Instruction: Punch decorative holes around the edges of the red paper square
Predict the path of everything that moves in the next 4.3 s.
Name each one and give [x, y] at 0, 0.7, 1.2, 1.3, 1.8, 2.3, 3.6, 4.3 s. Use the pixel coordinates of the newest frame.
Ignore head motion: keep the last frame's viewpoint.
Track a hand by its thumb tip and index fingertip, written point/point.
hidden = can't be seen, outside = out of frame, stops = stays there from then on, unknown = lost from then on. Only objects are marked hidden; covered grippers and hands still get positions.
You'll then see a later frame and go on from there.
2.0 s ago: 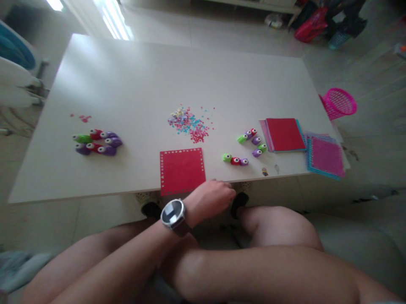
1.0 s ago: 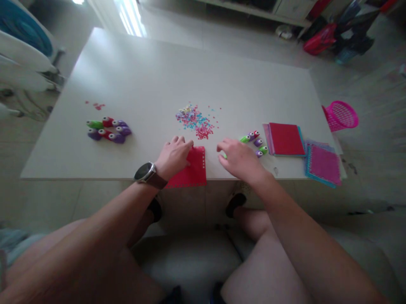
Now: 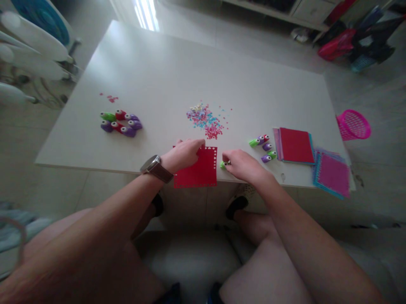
green craft hole punch: [225, 164] [221, 167] [221, 167] [221, 167] [220, 169] stops
left hand: [193, 155]/[202, 153] [194, 155]/[204, 150] [193, 155]/[204, 148] [193, 155]/[204, 148] [195, 155]/[204, 147] [205, 170]/[202, 166] [219, 169]/[206, 166] [219, 169]/[206, 159]
right hand: [229, 164]/[224, 165] [227, 167]/[220, 168] [226, 168]/[219, 169] [226, 168]/[219, 169] [225, 170]/[219, 171] [220, 171]/[220, 170] [218, 170]/[219, 166] [220, 167]/[218, 163]

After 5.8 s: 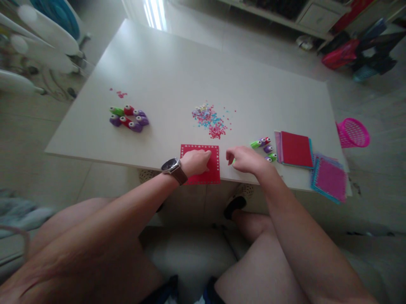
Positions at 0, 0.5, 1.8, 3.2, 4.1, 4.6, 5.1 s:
green craft hole punch: [233, 161] hidden [235, 162] [157, 130] [146, 125] stops
left hand: [206, 168]/[207, 161] [206, 168]/[207, 161] [230, 161]/[237, 159] [156, 132]/[158, 126] [186, 151]/[178, 135] [187, 148]/[183, 136] [176, 151]/[180, 132]
right hand: [237, 162]/[227, 163] [234, 153]/[225, 145] [180, 232]/[178, 235] [182, 223]/[180, 225] stops

